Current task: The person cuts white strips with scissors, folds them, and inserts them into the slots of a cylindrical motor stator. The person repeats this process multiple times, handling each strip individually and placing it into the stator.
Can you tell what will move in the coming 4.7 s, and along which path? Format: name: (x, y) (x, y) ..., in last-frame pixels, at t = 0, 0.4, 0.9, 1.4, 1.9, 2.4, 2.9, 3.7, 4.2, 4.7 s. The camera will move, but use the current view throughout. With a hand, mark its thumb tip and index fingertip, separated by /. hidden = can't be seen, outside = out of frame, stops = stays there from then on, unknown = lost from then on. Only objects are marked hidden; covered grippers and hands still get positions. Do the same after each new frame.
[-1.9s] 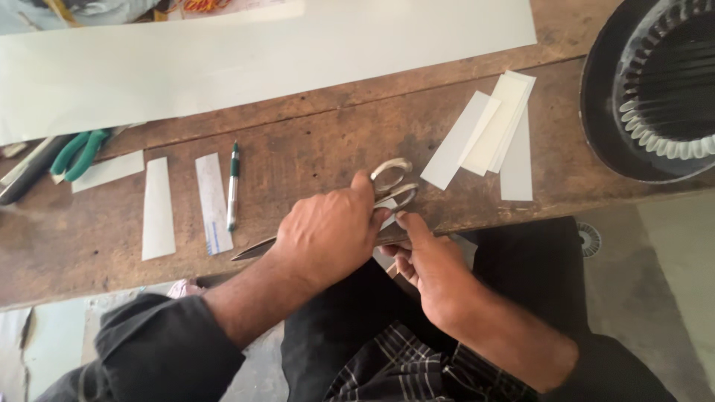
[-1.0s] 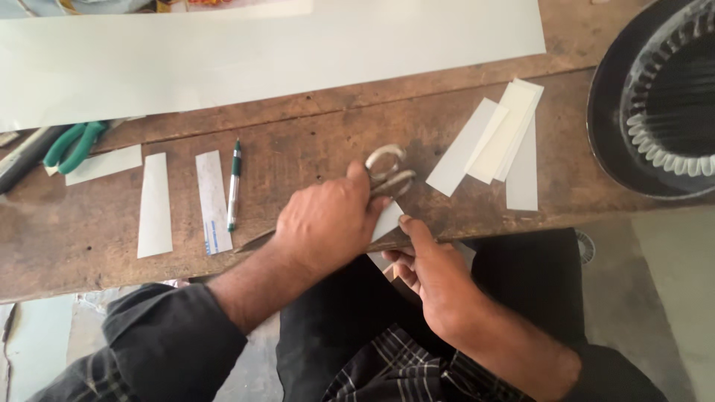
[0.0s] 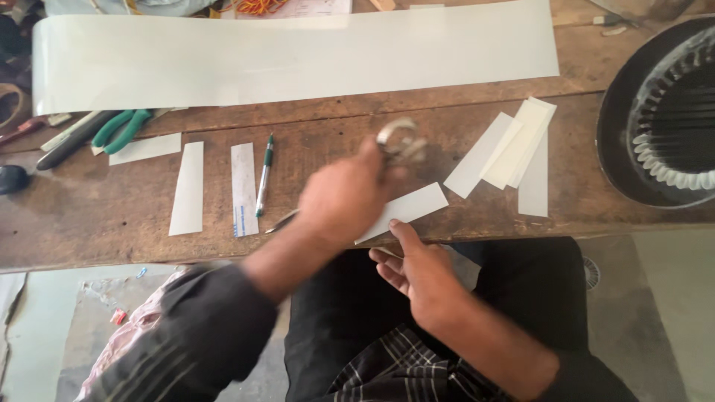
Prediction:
large metal scissors: (360, 179) (310, 229) (305, 228) (300, 222) (306, 233) (315, 221) (368, 176) (313, 221) (315, 216) (309, 206)
white insulation strip: (402, 212) (398, 208) (396, 208) (396, 207) (399, 209) (395, 207) (389, 228) (405, 213) stops
left hand: (399, 169)/(371, 164) (341, 225)/(320, 217) (338, 221)/(314, 204) (328, 210)/(309, 198) (340, 222)/(317, 199) (350, 216)/(325, 214) (412, 184)/(384, 166) (343, 217)/(322, 201) (342, 208)/(327, 203) (340, 215)/(322, 198)
right hand: (395, 226)/(386, 234) (385, 224)/(376, 235) (355, 235)/(358, 247) (355, 234)/(360, 247) (356, 235)/(361, 247) (411, 240)/(408, 251) (378, 248)/(377, 256) (374, 220)/(371, 229) stops

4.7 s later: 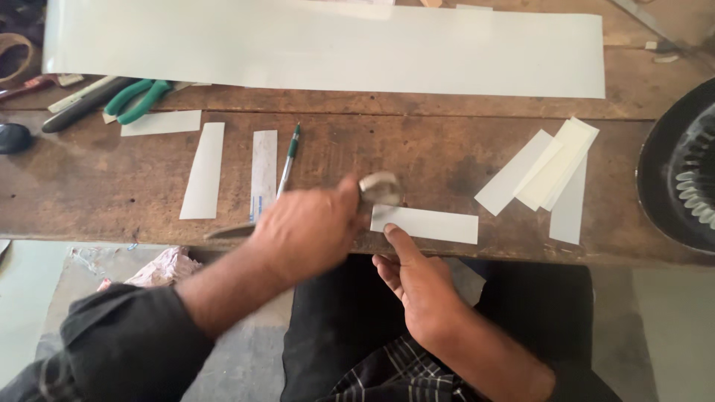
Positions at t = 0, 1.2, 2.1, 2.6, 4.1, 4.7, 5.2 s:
large metal scissors: (330, 207) (304, 214) (390, 205) (390, 206) (368, 149) stops
white insulation strip: (425, 224) (384, 227) (412, 228) (413, 228) (394, 230) (437, 275) (495, 263)
left hand: (362, 220)/(344, 200) (348, 211)/(321, 191) (424, 211)/(399, 195) (421, 212)/(397, 196) (418, 241)/(430, 220) (440, 305)/(463, 261) (519, 302)/(538, 258)
right hand: (393, 232)/(387, 239) (434, 231)/(428, 242) (435, 232)/(429, 258) (436, 234)/(434, 257) (448, 253)/(436, 264) (460, 282)/(448, 282) (519, 273)/(514, 269)

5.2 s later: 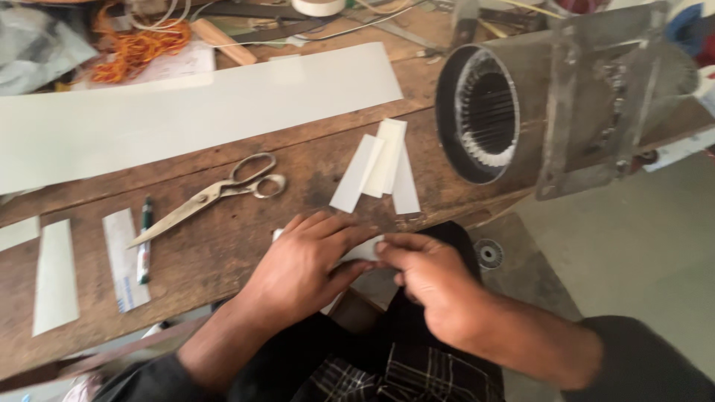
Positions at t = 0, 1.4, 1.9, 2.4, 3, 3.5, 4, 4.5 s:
white insulation strip: (352, 248) hidden hidden hidden hidden hidden (451, 137) (455, 136)
left hand: (368, 270)/(369, 230) (461, 136)/(460, 128) (451, 136)/(458, 126) (454, 145)/(463, 131) (456, 141)/(464, 124) (457, 147)/(452, 129) (448, 150)/(443, 134) (441, 149)/(437, 139)
right hand: (381, 250)/(379, 248) outside/(620, 11) (646, 16)/(636, 26) (652, 65)/(666, 54) (660, 69)/(669, 69) (656, 82)/(665, 82) (647, 88)/(658, 86) (641, 92)/(653, 87)

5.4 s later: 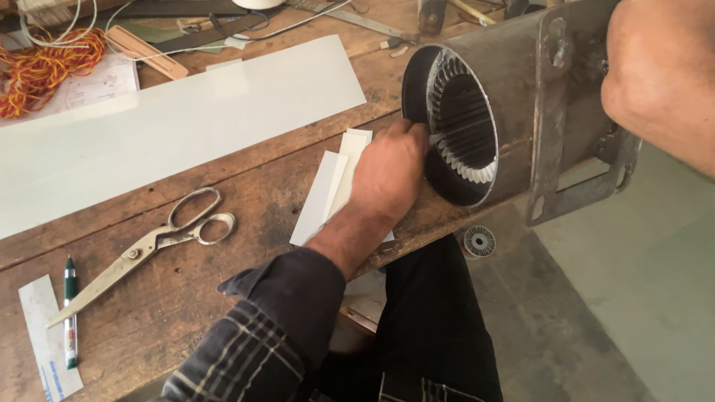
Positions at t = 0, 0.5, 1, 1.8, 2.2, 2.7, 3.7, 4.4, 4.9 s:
white insulation strip: (318, 199) (318, 199) (318, 199) (308, 199) (288, 255) (316, 335) (319, 357) (323, 355) (332, 345)
left hand: (416, 150)/(418, 145) (421, 151)/(428, 142) (411, 145)/(413, 141) (325, 264)/(309, 209) (293, 325)/(281, 285) (238, 318)/(245, 309) (271, 321)/(275, 322) (269, 319)/(272, 321) (274, 315)/(270, 311)
right hand: (626, 73)/(643, 60) (610, 84)/(627, 70) (600, 77)/(619, 59) (573, 61)/(597, 41) (498, 64)/(516, 69) (288, 268)/(275, 284) (291, 317)/(285, 319) (294, 314)/(285, 312) (296, 315)/(290, 315)

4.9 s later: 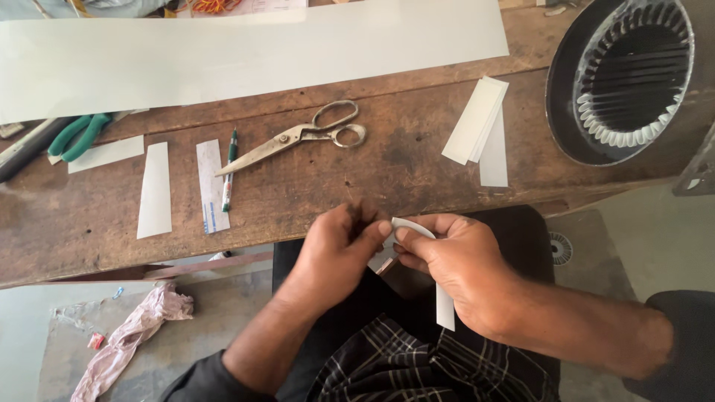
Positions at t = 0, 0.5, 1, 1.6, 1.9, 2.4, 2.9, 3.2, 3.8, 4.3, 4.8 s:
white insulation strip: (436, 262) (431, 260) (433, 259) (430, 252) (435, 250) (434, 251) (427, 260) (420, 264) (419, 261) (416, 260) (369, 185)
left hand: (385, 225)/(379, 223) (383, 222)/(376, 220) (384, 222)/(378, 221) (388, 218)/(382, 215) (383, 220)/(385, 224) (384, 224)/(388, 224) (383, 220)/(383, 216) (391, 211)/(376, 211) (385, 217)/(372, 218) (379, 205)/(369, 194) (317, 196)/(317, 192)
right hand: (402, 232)/(394, 233) (398, 230)/(389, 230) (403, 229)/(394, 228) (403, 221)/(393, 221) (407, 219)/(398, 219) (407, 218)/(397, 219) (398, 231)/(386, 232) (385, 235)/(375, 242) (393, 231)/(380, 231) (388, 215)/(382, 224) (436, 169)/(434, 177)

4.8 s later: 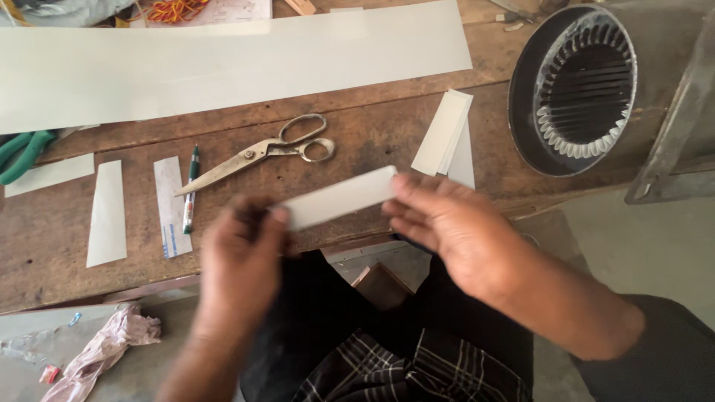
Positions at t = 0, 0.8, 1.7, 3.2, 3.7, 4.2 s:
white insulation strip: (338, 199) (397, 255) (398, 265) (398, 263) (398, 259) (398, 256)
left hand: (284, 214)/(284, 209) (356, 218)/(354, 216) (363, 219)/(353, 214) (355, 229)/(349, 227) (356, 224)/(347, 221) (354, 222)/(347, 219)
right hand: (404, 183)/(402, 191) (371, 221)/(365, 226) (371, 230)/(365, 235) (374, 234)/(366, 236) (374, 228)/(365, 230) (376, 227)/(366, 229)

